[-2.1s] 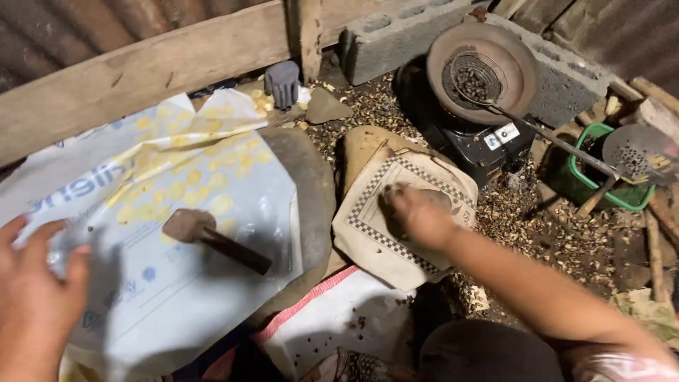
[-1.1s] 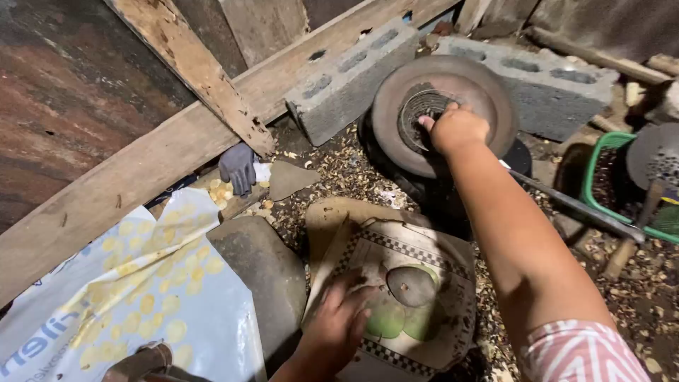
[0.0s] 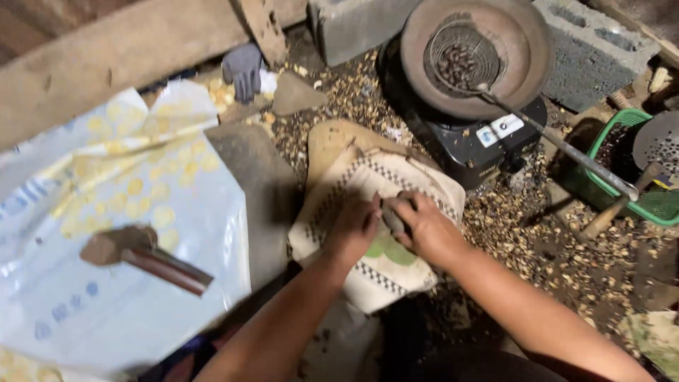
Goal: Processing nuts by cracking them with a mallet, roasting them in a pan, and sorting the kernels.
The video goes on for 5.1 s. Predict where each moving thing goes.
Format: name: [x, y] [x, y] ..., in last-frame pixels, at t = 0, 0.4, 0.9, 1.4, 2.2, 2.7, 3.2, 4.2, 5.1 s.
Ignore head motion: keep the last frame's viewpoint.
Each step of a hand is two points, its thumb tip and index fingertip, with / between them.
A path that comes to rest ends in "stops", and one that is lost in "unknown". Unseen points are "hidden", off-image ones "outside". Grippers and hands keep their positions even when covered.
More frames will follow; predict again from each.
round grey stone: [395, 216] [431, 224] [393, 261] [421, 242] [404, 232] [402, 231] [397, 219] [385, 219] [381, 221]
left hand: [379, 215]/[376, 211] [379, 235]/[378, 218] [373, 232]/[375, 216] [381, 231]/[386, 216] [382, 224]/[382, 218] [367, 224]/[368, 217] [365, 223]/[365, 215] [365, 223]/[360, 216] [362, 227]/[358, 220]
right hand: [399, 237]/[393, 202] [424, 235]/[433, 210] [395, 275]/[395, 247] [413, 254]/[421, 228] [401, 242]/[407, 217] [405, 242]/[402, 215] [395, 229]/[401, 207] [383, 231]/[382, 205] [381, 235]/[384, 209]

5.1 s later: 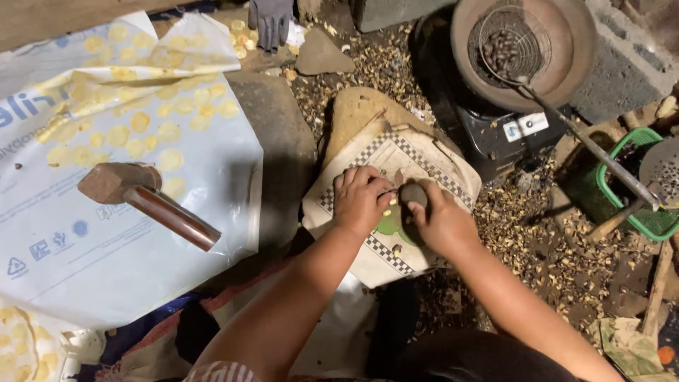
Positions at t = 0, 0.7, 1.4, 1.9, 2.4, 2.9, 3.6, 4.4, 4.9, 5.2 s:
round grey stone: [414, 196] [400, 188] [398, 177] [381, 187] [386, 179] [370, 183] [420, 171] [426, 171] stops
left hand: [390, 200]/[388, 192] [373, 192]/[380, 181] [368, 191]/[373, 179] [367, 194]/[366, 179] [367, 192]/[364, 181] [362, 208]/[352, 175] [363, 212]/[356, 177] [405, 252]/[399, 251] [370, 193]/[371, 185] [364, 186]/[370, 180]
right hand: [412, 210]/[420, 186] [402, 199]/[405, 176] [399, 188]/[403, 165] [386, 200]/[386, 175] [388, 195]/[391, 171] [372, 198]/[373, 172] [426, 192]/[421, 164] [417, 223]/[418, 212] [403, 225]/[399, 217] [424, 227]/[416, 215]

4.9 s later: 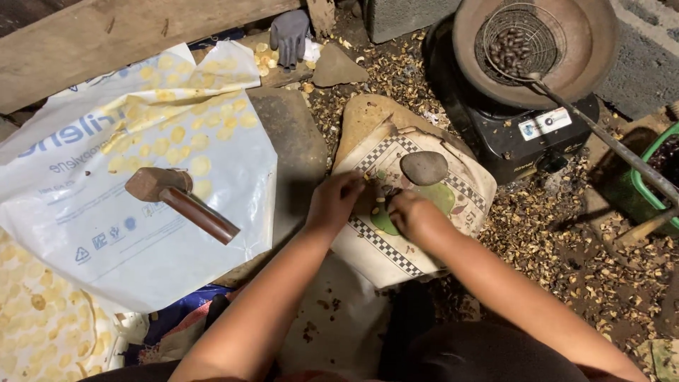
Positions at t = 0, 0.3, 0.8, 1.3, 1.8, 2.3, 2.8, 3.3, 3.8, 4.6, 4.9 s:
metal mallet with brown handle: [176, 197] [176, 197] [176, 197] [176, 197] [176, 197] [176, 197] [162, 190] [140, 206] [136, 194] [99, 194] [126, 209]
handful of pale nut kernels: [378, 205] [378, 205] [356, 216] [363, 217] [351, 219] outside [49, 228] [79, 223] hidden hidden [55, 265]
left hand: [363, 187]/[364, 180] [362, 181]/[367, 175] [357, 202]/[360, 203] [365, 196]/[374, 197] [352, 198]/[356, 200] [53, 180]/[80, 162] [134, 210]/[127, 197] [137, 208]/[126, 208] [129, 225]/[120, 221] [136, 224]/[128, 219] [119, 239]/[103, 236]
right hand: [399, 217]/[396, 209] [415, 217]/[408, 206] [395, 214]/[392, 206] [376, 212]/[371, 199] [369, 221]/[375, 210] [231, 205]/[227, 191] [170, 209]/[190, 190] [145, 222]/[168, 209] [142, 204]/[161, 185] [112, 216]/[123, 205] [134, 224]/[158, 204]

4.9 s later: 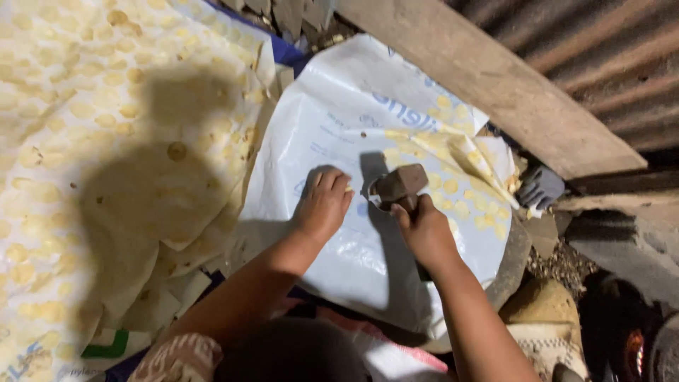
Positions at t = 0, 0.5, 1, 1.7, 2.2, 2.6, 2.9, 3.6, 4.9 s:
metal mallet with brown handle: [402, 192] [466, 160] [394, 165] [469, 185] [402, 176] [427, 146] [366, 166] [412, 267] [458, 241]
handful of pale nut kernels: [348, 189] [350, 185] [352, 181] hidden hidden hidden hidden [309, 157] hidden
left hand: [352, 191]/[351, 178] [366, 182]/[363, 177] [350, 188]/[349, 178] [360, 196]/[355, 189] [342, 180]/[348, 178] [349, 176]/[349, 155] [325, 165]/[329, 157] [302, 163]/[316, 155] [390, 209]/[389, 205]
right hand: [393, 207]/[413, 209] [447, 187]/[460, 186] [389, 185]/[409, 187] [430, 196]/[424, 223] [388, 204]/[411, 205] [404, 174]/[421, 183] [364, 182]/[385, 182] [403, 285]/[423, 287] [439, 262]/[454, 265]

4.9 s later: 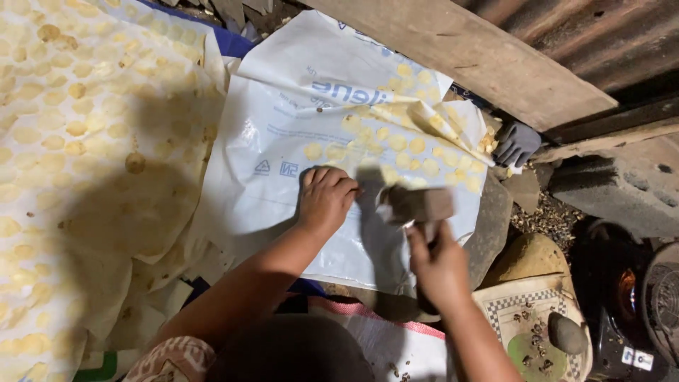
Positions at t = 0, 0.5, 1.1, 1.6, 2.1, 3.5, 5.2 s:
metal mallet with brown handle: [421, 210] [373, 193] [391, 167] [360, 195] [353, 188] [462, 222] [422, 225]
left hand: [356, 192]/[355, 187] [326, 193]/[329, 185] [338, 197]/[332, 189] [310, 199]/[310, 186] [307, 198]/[310, 178] [355, 202]/[355, 180] unknown
right hand: [407, 234]/[425, 235] [366, 210]/[387, 208] [387, 193]/[400, 204] [353, 216]/[375, 208] [348, 209]/[368, 205] [424, 238]/[417, 250] outside

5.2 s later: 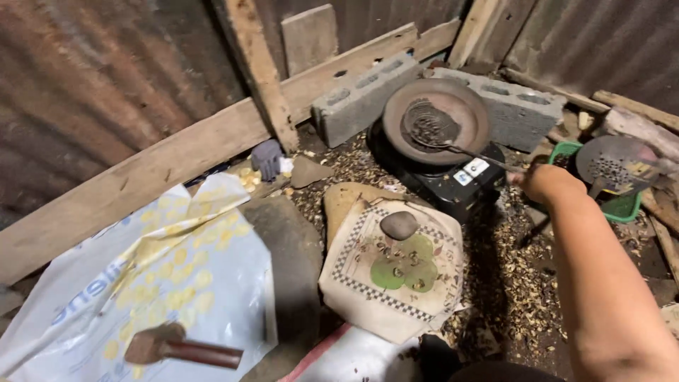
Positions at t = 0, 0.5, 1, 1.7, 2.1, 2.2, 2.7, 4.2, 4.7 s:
round grey stone: [399, 225] [399, 225] [399, 225] [399, 225] [399, 225] [392, 228] [433, 251] [396, 246] [384, 258]
long-handled wire skimmer: [454, 147] [436, 152] stops
handful of dark roasted nuts: hidden hidden [420, 141] [359, 282] hidden hidden hidden hidden hidden
right hand: [510, 177]/[535, 180] [451, 135]/[454, 134] [419, 136]/[428, 134] [367, 245]/[364, 237] [424, 259]/[424, 250] [404, 242]/[394, 220] [420, 257]/[426, 238] [395, 252]/[394, 236] [385, 266]/[380, 246]

